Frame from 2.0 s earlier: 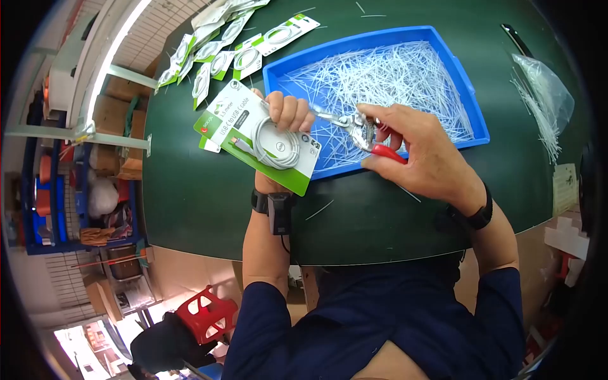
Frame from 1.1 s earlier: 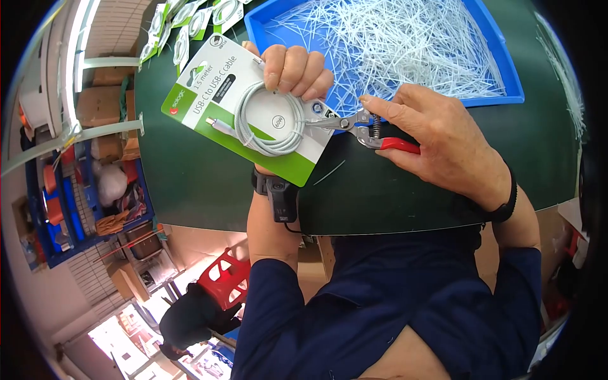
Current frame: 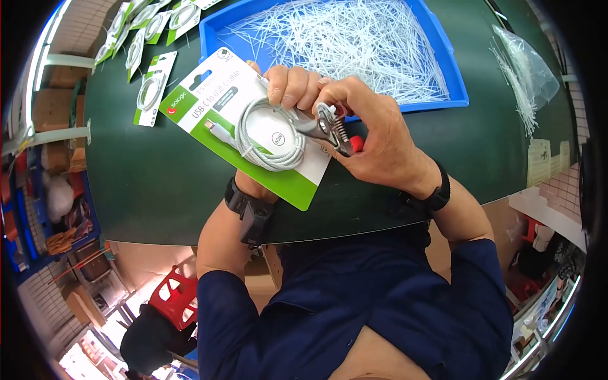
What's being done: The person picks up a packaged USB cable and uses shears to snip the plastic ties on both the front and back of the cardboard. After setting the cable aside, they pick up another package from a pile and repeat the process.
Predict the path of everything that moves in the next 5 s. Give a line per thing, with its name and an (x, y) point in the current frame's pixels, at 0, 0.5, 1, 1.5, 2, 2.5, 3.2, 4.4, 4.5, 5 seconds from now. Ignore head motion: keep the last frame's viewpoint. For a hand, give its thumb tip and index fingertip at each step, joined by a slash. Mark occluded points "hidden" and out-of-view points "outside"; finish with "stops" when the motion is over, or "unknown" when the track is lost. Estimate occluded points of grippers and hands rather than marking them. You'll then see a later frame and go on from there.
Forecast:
red-handled metal shears: (328, 128) (372, 58) (364, 61) (363, 57) (335, 78) (335, 71) (333, 73) (357, 138) (357, 137) (326, 124)
green and white USB cable package: (249, 127) (142, 243) hidden hidden hidden hidden hidden hidden hidden hidden
green and white USB cable package: (154, 89) (154, 89) (154, 89) (147, 81) (204, 51) (252, 59) (257, 65) (278, 83) (279, 85) (276, 80)
left hand: (258, 64)/(269, 104) (102, 233)/(137, 227) (125, 181)/(127, 184) (159, 92)/(143, 80) (168, 54)/(185, 39) (224, 62)/(237, 43) (233, 71)/(242, 46) (253, 75)/(264, 56) (256, 76)/(267, 57) (251, 82)/(268, 58)
right hand: (315, 141)/(320, 102) (379, 70)/(382, 43) (360, 77)/(366, 43) (359, 81)/(360, 37) (344, 114)/(344, 41) (349, 106)/(347, 41) (348, 105)/(344, 45) (368, 164)/(361, 114) (369, 165)/(362, 116) (337, 155)/(335, 95)

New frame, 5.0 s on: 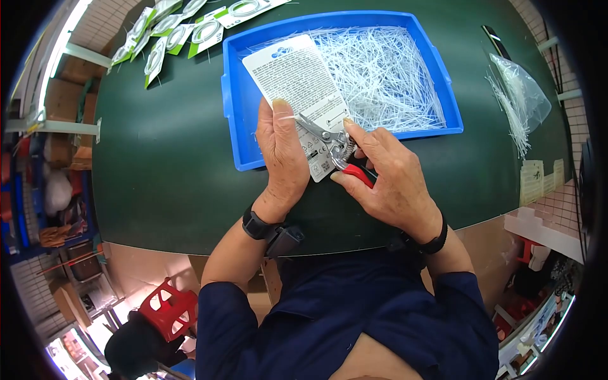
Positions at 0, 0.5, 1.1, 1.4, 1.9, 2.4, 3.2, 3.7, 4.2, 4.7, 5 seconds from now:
red-handled metal shears: (337, 146) (336, 144) (397, 78) (365, 71) (315, 137) (318, 139) (338, 138) (365, 98) (363, 91) (363, 93) (361, 95)
green and white USB cable package: (298, 104) (301, 103) (281, 38) (249, 56) (220, 100) (223, 104) (279, 128) (197, 132) hidden hidden hidden
left hand: (277, 104)/(291, 84) (280, 100)/(294, 81) (260, 49)/(256, 36) (212, 33)/(233, 31) (229, 52)/(243, 83) (234, 56)/(250, 90) (293, 87)/(306, 108) (198, 71)/(214, 108) (122, 265)/(139, 260) (215, 14)/(207, 15) (252, 21)/outside
right hand: (345, 174)/(348, 121) (342, 171)/(344, 122) (386, 113)/(400, 57) (357, 104)/(366, 54) (336, 164)/(327, 115) (341, 158)/(328, 117) (324, 159)/(335, 123) (368, 107)/(375, 85) (374, 108)/(377, 87) stops

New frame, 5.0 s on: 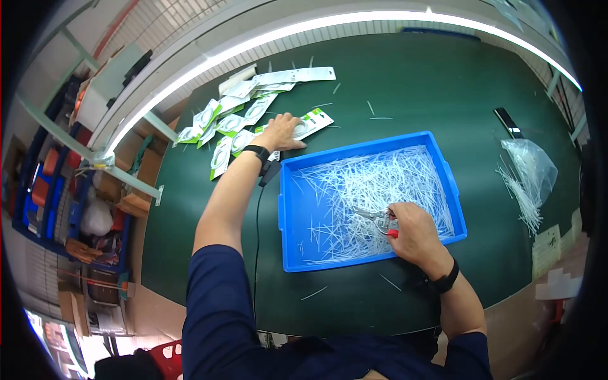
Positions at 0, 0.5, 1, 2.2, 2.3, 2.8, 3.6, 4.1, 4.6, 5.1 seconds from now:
red-handled metal shears: (381, 220) (380, 222) (384, 222) (369, 234) (369, 234) (367, 242) (351, 251) (366, 248) (369, 259) (371, 260)
green and white USB cable package: (306, 125) (256, 165) (262, 193) (327, 225) stops
green and white USB cable package: hidden (228, 182) (227, 209) stops
left hand: (303, 142)/(297, 120) (259, 178)/(252, 163) (243, 192)/(249, 175) (318, 223)/(319, 205) (319, 224)/(322, 206) (312, 218)/(323, 206) (310, 224)/(326, 208) (306, 216)/(319, 202) (299, 220)/(316, 204) (308, 220)/(321, 205)
right hand: (392, 231)/(391, 213) (388, 233)/(387, 213) (377, 242)/(381, 201) (375, 252)/(375, 217) (376, 252)/(375, 218) (377, 260)/(373, 228) (364, 268)/(354, 237) (378, 265)/(371, 234) (381, 277)/(374, 245) (381, 275)/(375, 246)

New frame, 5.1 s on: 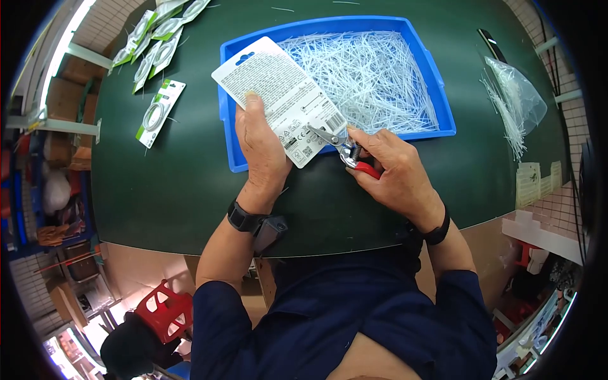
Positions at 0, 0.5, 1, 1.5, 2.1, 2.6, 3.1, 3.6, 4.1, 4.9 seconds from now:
red-handled metal shears: (345, 147) (351, 102) (300, 158) (303, 160) (315, 141) (310, 150) (365, 97) (349, 93) (324, 116) (307, 117)
green and white USB cable package: (281, 101) (238, 77) (199, 141) (210, 140) (223, 142) (253, 152) (129, 193) (167, 292) hidden hidden
green and white USB cable package: (159, 114) (159, 114) (159, 114) (159, 114) (159, 114) (159, 114) hidden hidden hidden (125, 137)
left hand: (254, 92)/(272, 76) (201, 79)/(231, 83) (195, 84)/(217, 125) (213, 82)/(230, 127) (226, 88)/(233, 122) (261, 107)/(272, 136) (111, 156)/(124, 161) (159, 295)/(156, 289) (205, 249)/(209, 242) (146, 137)/(137, 129)
right hand: (359, 169)/(350, 128) (357, 135)/(359, 80) (324, 178)/(306, 139) (330, 175)/(310, 139) (333, 162)/(321, 125) (304, 170)/(309, 139) (362, 106)/(362, 81) (340, 110)/(339, 84) (318, 132)/(311, 103) (309, 133)/(297, 101)

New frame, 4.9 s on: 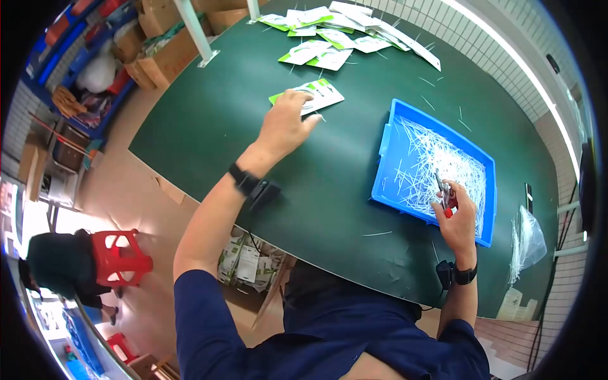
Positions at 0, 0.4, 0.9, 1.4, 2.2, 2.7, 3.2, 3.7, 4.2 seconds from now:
red-handled metal shears: (444, 195) (454, 200) (472, 203) (466, 202) (457, 206) (450, 213) (450, 215) (446, 217) (449, 214)
green and white USB cable package: (309, 97) (315, 95) (346, 77) (440, 166) (440, 174) (425, 169) (425, 170) (423, 171) (431, 172)
left hand: (316, 113)/(309, 99) (322, 107)/(315, 84) (352, 71)/(349, 65) (447, 153)/(447, 147) (446, 174)/(447, 161) (432, 157)/(432, 152) (430, 157)/(432, 151) (429, 160)/(430, 153) (441, 164)/(435, 158)
right hand: (437, 204)/(445, 182) (450, 208)/(459, 185) (463, 215)/(470, 189) (460, 223)/(477, 192) (452, 224)/(468, 197) (449, 232)/(461, 203) (446, 237)/(458, 204) (445, 238)/(455, 209) (447, 234)/(460, 203)

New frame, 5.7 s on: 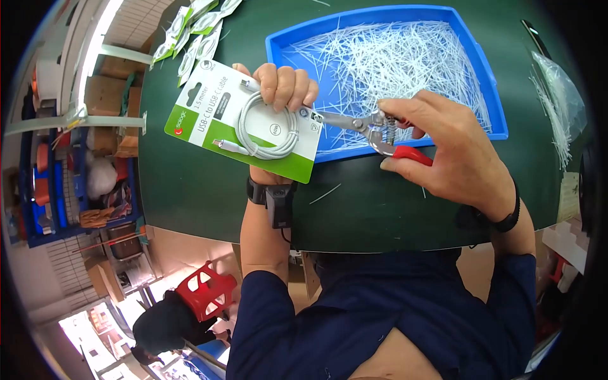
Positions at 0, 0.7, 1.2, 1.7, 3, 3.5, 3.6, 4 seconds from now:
red-handled metal shears: (374, 129) (358, 151) (366, 142) (364, 166) (395, 166) (417, 106) (418, 106) (412, 108)
green and white USB cable package: (247, 123) (256, 127) (265, 129) (286, 130) (287, 125) (182, 215) (191, 246) (238, 261)
left hand: (239, 65)/(264, 103) (254, 67)/(277, 114) (263, 74)/(281, 107) (288, 85)/(298, 107) (277, 84)/(288, 106) (158, 182)/(187, 200) (167, 237)/(192, 239) (219, 281)/(223, 265)
right hand: (397, 160)/(380, 105) (388, 170)/(366, 128) (396, 161)/(374, 123) (357, 152)/(346, 133) (362, 154)/(361, 142) (420, 118)/(416, 91) (421, 118)/(420, 92) (412, 123)/(411, 94)

